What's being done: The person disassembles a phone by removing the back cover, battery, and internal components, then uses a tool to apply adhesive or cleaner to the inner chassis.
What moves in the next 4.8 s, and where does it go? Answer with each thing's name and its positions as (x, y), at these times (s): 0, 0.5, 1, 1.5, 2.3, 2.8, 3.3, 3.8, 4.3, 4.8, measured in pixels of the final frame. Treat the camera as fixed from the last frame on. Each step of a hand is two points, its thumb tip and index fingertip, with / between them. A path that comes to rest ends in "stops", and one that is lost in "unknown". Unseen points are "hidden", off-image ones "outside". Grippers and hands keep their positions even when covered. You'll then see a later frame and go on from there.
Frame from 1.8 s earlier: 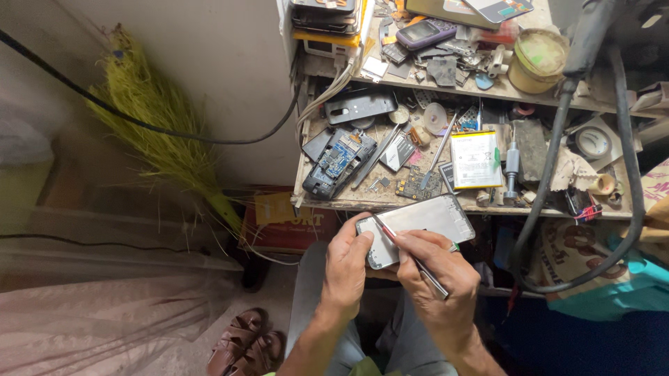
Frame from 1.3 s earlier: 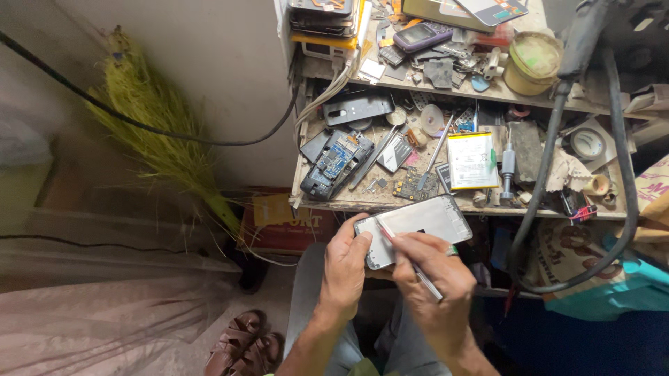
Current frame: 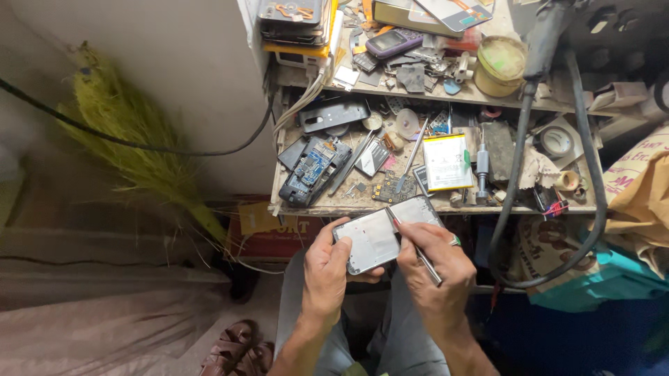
silver and red utility knife: (415, 248) (447, 237) (479, 232) (475, 221) (488, 238) (454, 228) (448, 230) (446, 231) (414, 244) (392, 259)
right hand: (411, 238)/(410, 222) (439, 225)/(439, 214) (472, 226)/(468, 213) (499, 225)/(480, 212) (486, 232)/(484, 224) (435, 211)/(442, 200) (426, 212)/(430, 200) (420, 213)/(425, 199) (396, 231)/(401, 216) (379, 239)/(382, 226)

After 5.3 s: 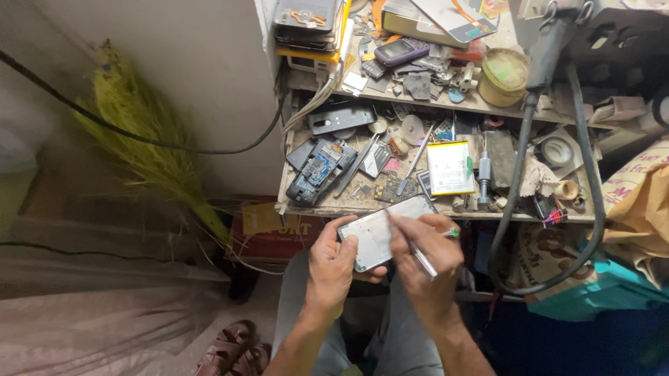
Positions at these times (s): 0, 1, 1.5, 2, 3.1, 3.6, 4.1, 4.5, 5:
silver phone chassis: (387, 232) (393, 229) (391, 226) (388, 229) (376, 263) stops
silver and red utility knife: (412, 245) (401, 249) (395, 252) (403, 247) (409, 237) (401, 236) stops
left hand: (352, 235)/(357, 219) (352, 235)/(353, 214) (340, 231)/(352, 220) (346, 235)/(339, 211) (353, 226)/(355, 218) stops
right hand: (388, 229)/(389, 218) (380, 240)/(380, 229) (374, 243)/(374, 233) (384, 241)/(384, 227) (390, 235)/(388, 217) (381, 235)/(379, 217) (381, 233)/(377, 217) (383, 229)/(380, 212) (382, 230)/(380, 212)

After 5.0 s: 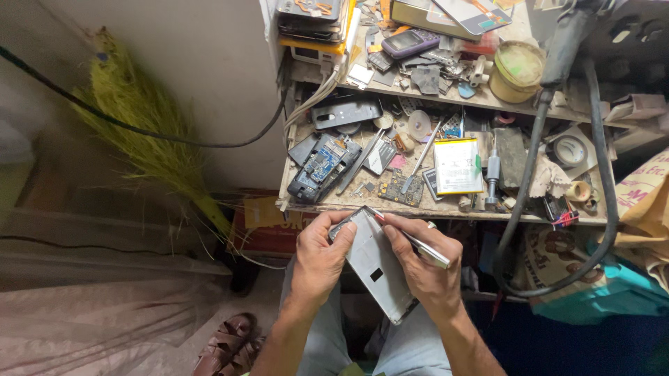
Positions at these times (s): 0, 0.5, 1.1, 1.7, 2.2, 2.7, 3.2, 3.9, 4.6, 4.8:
silver and red utility knife: (409, 237) (409, 241) (397, 249) (404, 242) (407, 251) (398, 252) (397, 253) (394, 255) (404, 250) (399, 254)
right hand: (387, 232)/(385, 214) (386, 233)/(385, 215) (379, 238)/(378, 220) (383, 235)/(384, 219) (390, 237)/(399, 233) (377, 235)/(377, 220) (377, 238)/(377, 220) (374, 243)/(373, 227) (381, 236)/(380, 220) (378, 241)/(377, 224)

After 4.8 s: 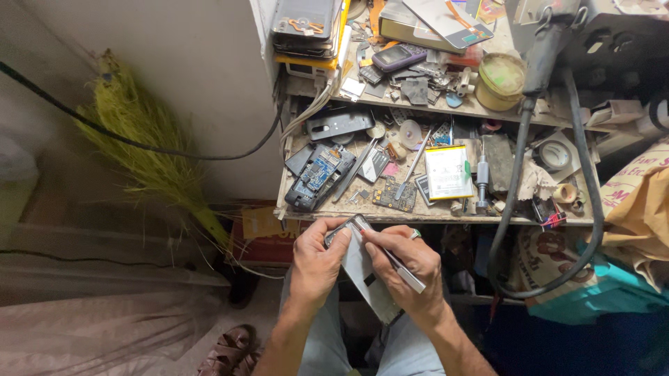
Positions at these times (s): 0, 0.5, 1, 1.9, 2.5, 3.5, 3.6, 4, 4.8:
silver phone chassis: (366, 270) (366, 271) (367, 271) (388, 239) (388, 239) (389, 244) (389, 244) (393, 234) (392, 217)

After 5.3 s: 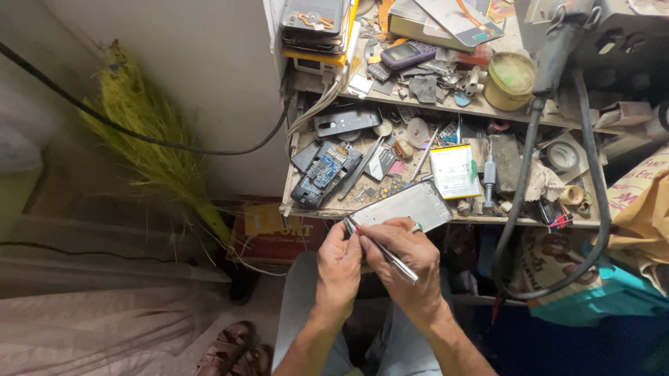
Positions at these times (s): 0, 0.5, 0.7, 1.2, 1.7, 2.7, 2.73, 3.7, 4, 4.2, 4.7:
silver phone chassis: (398, 215) (398, 216) (395, 218) (394, 217) (397, 216) (383, 224) stops
silver and red utility knife: (384, 251) (387, 251) (403, 243) (395, 246) (387, 247) (453, 230) (453, 229) (446, 225) (439, 225) (442, 224) (447, 225)
left hand: (358, 231)/(367, 223) (357, 232)/(365, 221) (357, 231)/(364, 220) (357, 232)/(365, 222) (357, 233)/(363, 221) (347, 232)/(353, 222) stops
right hand: (367, 237)/(367, 225) (365, 237)/(366, 224) (381, 229)/(381, 215) (377, 230)/(377, 217) (368, 232)/(368, 216) (433, 211)/(440, 197) (432, 211)/(439, 197) (425, 208)/(429, 196) (420, 209)/(425, 195) (421, 208)/(424, 195) (428, 206)/(433, 193)

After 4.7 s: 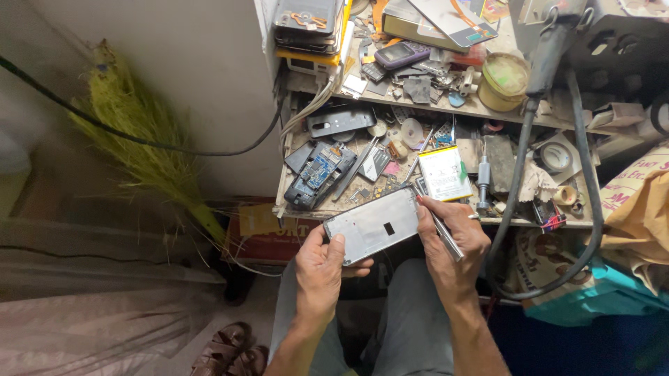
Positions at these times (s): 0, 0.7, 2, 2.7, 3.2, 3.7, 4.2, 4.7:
silver phone chassis: (374, 226) (374, 225) (374, 224) (380, 218) (380, 219) (381, 218) (376, 224) (396, 233)
silver and red utility knife: (440, 227) (389, 248) (427, 229) (363, 260) (368, 259) (370, 258) (408, 239) (471, 241)
left hand: (338, 234)/(346, 224) (338, 234)/(346, 225) (339, 231)/(349, 224) (339, 232)/(347, 222) (337, 234)/(346, 223) (339, 234)/(346, 221) (341, 231)/(351, 224) (350, 263)/(359, 248)
right hand: (421, 208)/(426, 195) (371, 229)/(373, 218) (412, 212)/(414, 199) (350, 243)/(353, 228) (348, 243)/(350, 232) (350, 242)/(353, 229) (389, 222)/(390, 210) (450, 223)/(453, 201)

